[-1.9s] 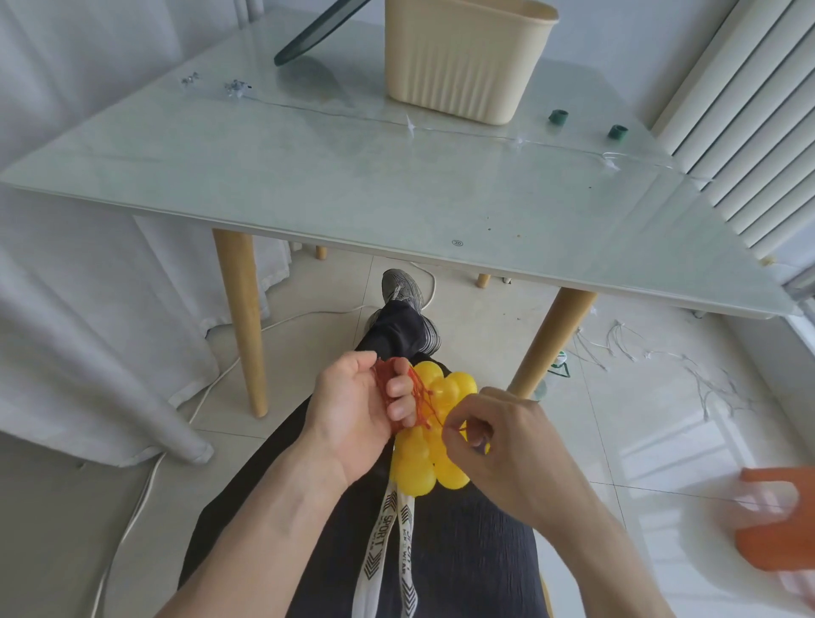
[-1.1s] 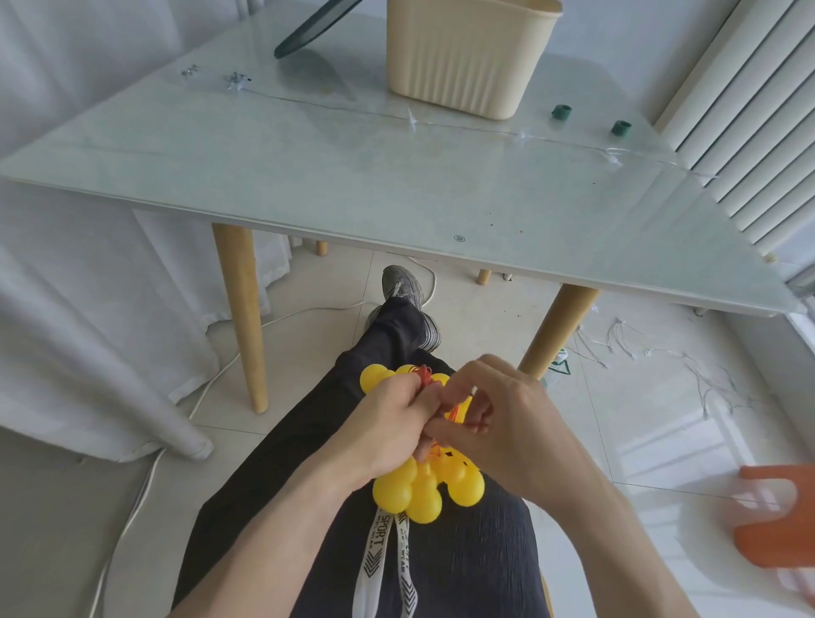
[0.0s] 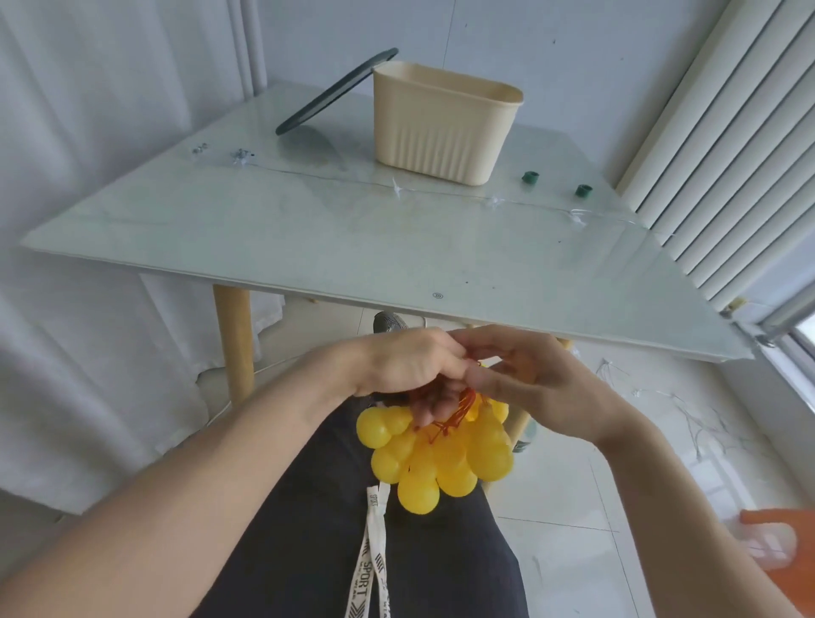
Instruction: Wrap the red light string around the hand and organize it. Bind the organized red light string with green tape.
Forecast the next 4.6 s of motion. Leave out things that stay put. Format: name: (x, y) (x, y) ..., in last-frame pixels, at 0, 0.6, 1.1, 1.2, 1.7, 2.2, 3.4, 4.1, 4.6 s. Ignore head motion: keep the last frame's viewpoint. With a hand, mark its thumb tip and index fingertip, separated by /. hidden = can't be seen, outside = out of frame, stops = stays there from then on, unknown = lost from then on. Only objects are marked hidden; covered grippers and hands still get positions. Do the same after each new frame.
red light string with yellow gourd bulbs: (439, 440) (494, 345) (518, 204) (506, 179) (479, 184) (485, 180) (482, 179) (477, 171) (485, 171)
green tape: (583, 191) (583, 191) (583, 191) (583, 191) (583, 191) (583, 192) (502, 139) (503, 154) (525, 151)
left hand: (468, 372)/(450, 396) (532, 256)/(522, 291) (550, 118)/(527, 151) (533, 105)/(516, 138) (484, 117)/(479, 132) (481, 119)/(479, 142) (492, 127)/(477, 148) (477, 116)/(470, 142) (496, 117)/(481, 144)
right hand: (464, 372)/(446, 342) (523, 278)/(506, 272) (545, 140)/(534, 131) (534, 124)/(521, 118) (503, 125)/(488, 133) (574, 196)/(578, 189) (498, 150)/(497, 122) (507, 169)/(495, 147) (503, 149)/(498, 154)

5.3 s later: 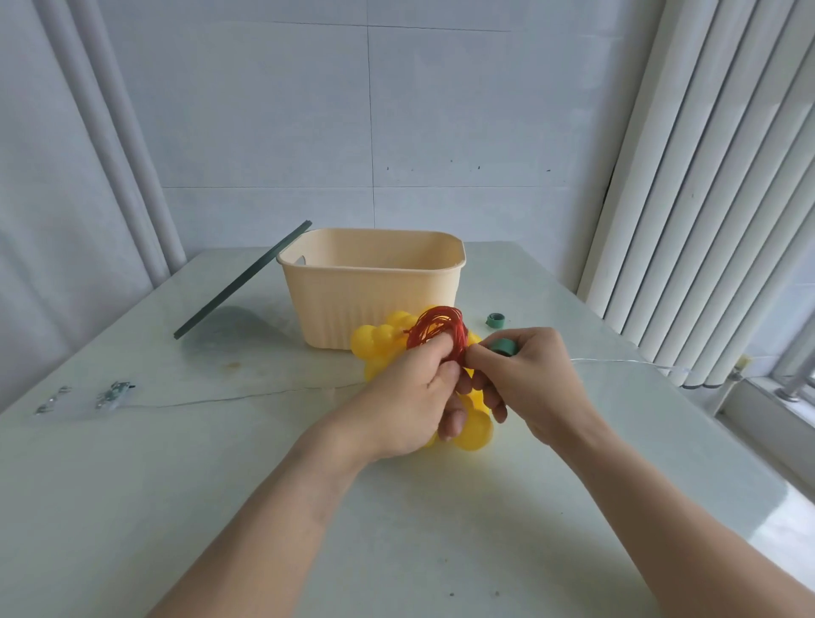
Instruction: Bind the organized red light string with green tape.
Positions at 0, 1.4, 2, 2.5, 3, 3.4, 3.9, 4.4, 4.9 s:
red light string with yellow gourd bulbs: (446, 350) (460, 414) (457, 410) (437, 393) (442, 390) (448, 388) (441, 401) (446, 414) (444, 395)
green tape: (502, 347) hidden (481, 349) (452, 355) (438, 356) (443, 344) (457, 368) (479, 372) (421, 330)
left hand: (452, 360)/(457, 377) (460, 362)/(467, 360) (447, 361)/(453, 384) (429, 341)/(416, 380) (434, 346)/(442, 358) (436, 336)/(446, 352) (433, 354)/(446, 383) (457, 376)/(461, 394) (440, 342)/(429, 384)
right hand: (473, 359)/(471, 378) (445, 353)/(446, 381) (443, 352)/(455, 362) (480, 354)/(469, 362) (443, 362)/(479, 406) (450, 347)/(471, 388) (446, 341)/(441, 377) (450, 348)/(448, 368) (472, 326)/(449, 318)

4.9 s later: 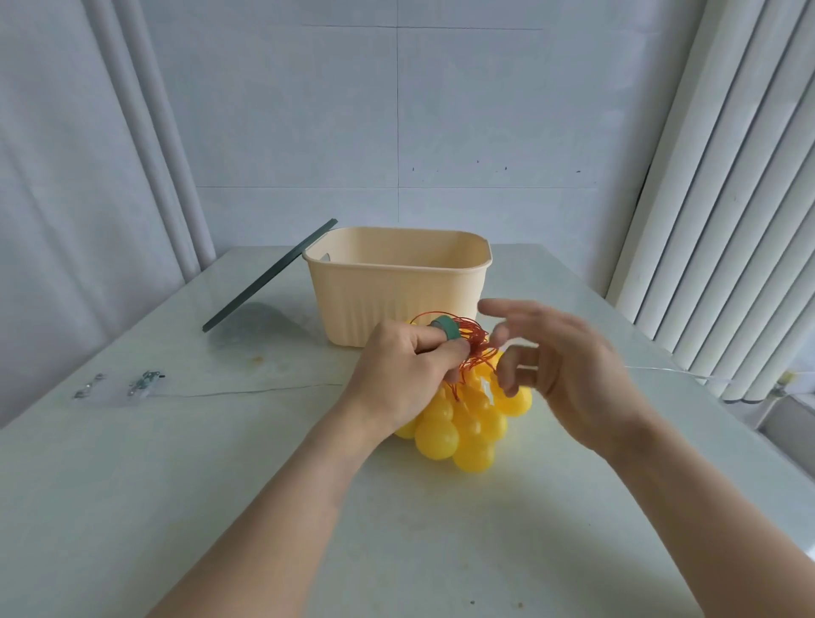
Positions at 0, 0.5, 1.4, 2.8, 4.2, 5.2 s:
red light string with yellow gourd bulbs: (467, 395) (466, 402) (470, 391) (449, 402) (463, 408) (459, 408)
green tape: (446, 327) (454, 323) (462, 307) (447, 338) (468, 337) (459, 348)
left hand: (465, 341)/(452, 383) (463, 323)/(453, 376) (480, 319)/(470, 319) (446, 306)/(444, 340) (462, 306)/(455, 349) (455, 309)/(453, 341)
right hand: (498, 325)/(474, 316) (469, 361)/(471, 336) (474, 344)/(480, 332) (443, 359)/(452, 339) (466, 346)/(479, 344) (446, 359)/(455, 399)

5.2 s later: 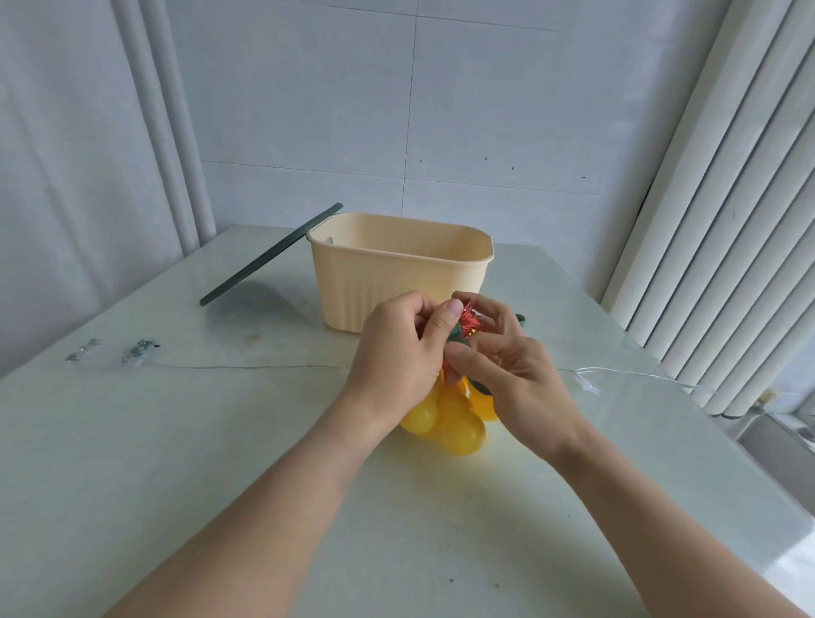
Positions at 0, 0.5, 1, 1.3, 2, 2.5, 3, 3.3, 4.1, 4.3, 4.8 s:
green tape: (457, 336) (477, 375) (453, 313) (452, 333) (451, 341) (459, 353) (453, 362) (447, 342) (454, 323) (468, 316) (463, 258)
left hand: (455, 298)/(451, 330) (468, 311)/(457, 338) (480, 344)/(472, 337) (464, 302)/(453, 335) (457, 314)/(449, 319) (464, 328)/(461, 360) (459, 323)/(462, 368) (459, 317)/(459, 356) (456, 323)/(470, 348) (470, 325)/(467, 365) (466, 337)/(464, 338)
right hand: (443, 346)/(450, 385) (458, 340)/(435, 366) (484, 354)/(450, 354) (455, 370)/(445, 330) (460, 344)/(462, 326) (465, 341)/(464, 324) (467, 360)/(467, 331) (446, 366)/(460, 314) (463, 336)/(469, 321) (471, 326)/(481, 317) (468, 353)/(486, 341)

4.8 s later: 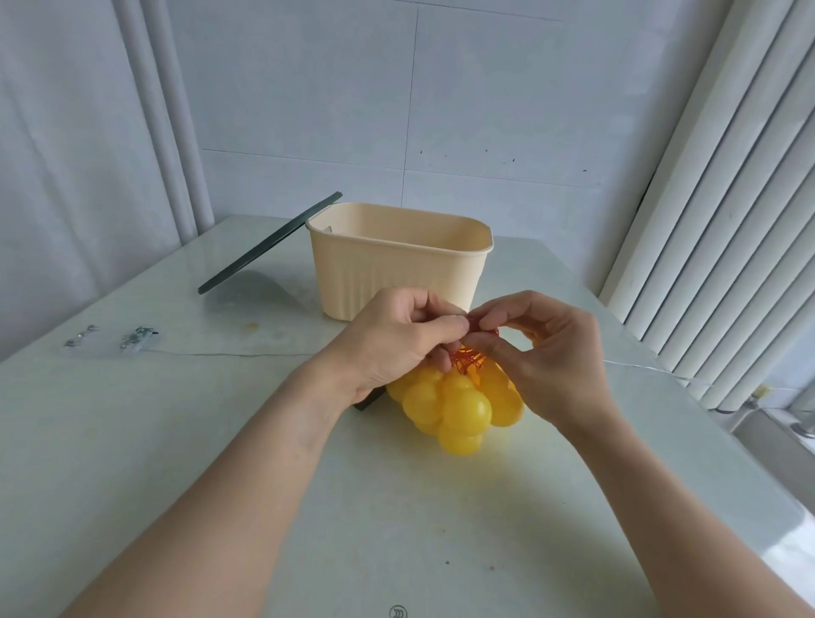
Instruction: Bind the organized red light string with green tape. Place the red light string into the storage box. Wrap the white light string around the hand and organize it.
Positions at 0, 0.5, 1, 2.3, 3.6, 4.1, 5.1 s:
red light string with yellow gourd bulbs: (461, 386) (461, 383) (467, 199) (436, 239) (396, 234) stops
green tape: (460, 247) (451, 189) (441, 129) hidden (379, 236) stops
white star light string with clear battery box: (270, 354) (270, 354) (270, 354) (270, 354) (357, 342) (428, 300) (438, 332)
left hand: (464, 326)/(462, 326) (455, 314)/(461, 330) (417, 126)/(446, 140) (415, 218)/(386, 236) (374, 334)/(370, 342) (339, 337)/(330, 363) (437, 363)/(407, 315)
right hand: (466, 341)/(484, 330) (474, 324)/(490, 303) (518, 316)/(519, 320) (496, 353)/(501, 345) (393, 385)/(400, 348) (544, 295)/(527, 312) (463, 334)/(477, 376)

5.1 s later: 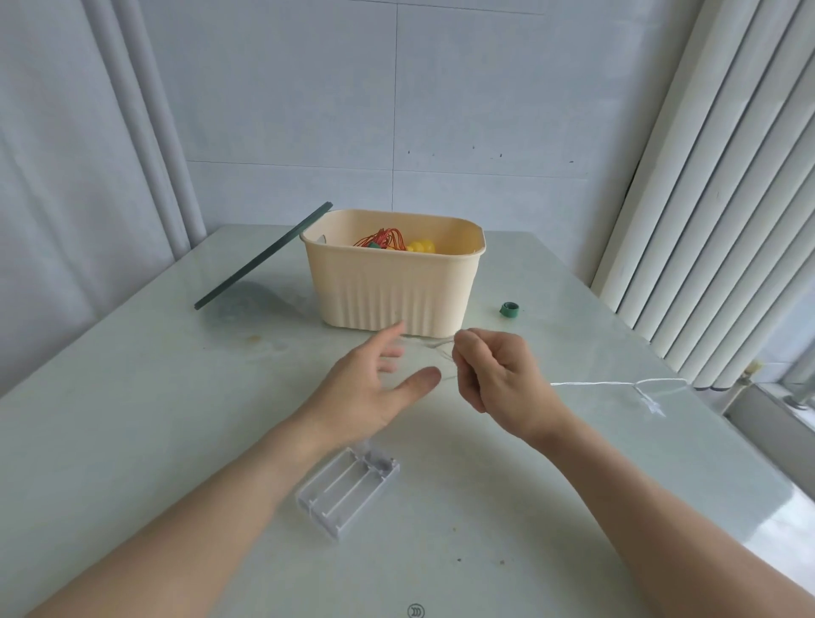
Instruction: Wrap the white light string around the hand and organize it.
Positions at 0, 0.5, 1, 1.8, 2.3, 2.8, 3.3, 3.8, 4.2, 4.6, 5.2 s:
white star light string with clear battery box: (439, 350) (399, 359) (418, 353) (442, 342) (547, 406) (527, 490) outside outside outside outside outside
left hand: (438, 369)/(406, 321) (360, 295)/(362, 317) (357, 281)/(370, 302) (416, 271)/(424, 280) (524, 348)/(544, 380) (737, 446)/outside unknown
right hand: (461, 338)/(478, 380) (449, 346)/(458, 360) (445, 357)/(452, 381) (518, 355)/(567, 391) (766, 449)/outside outside outside outside outside outside outside

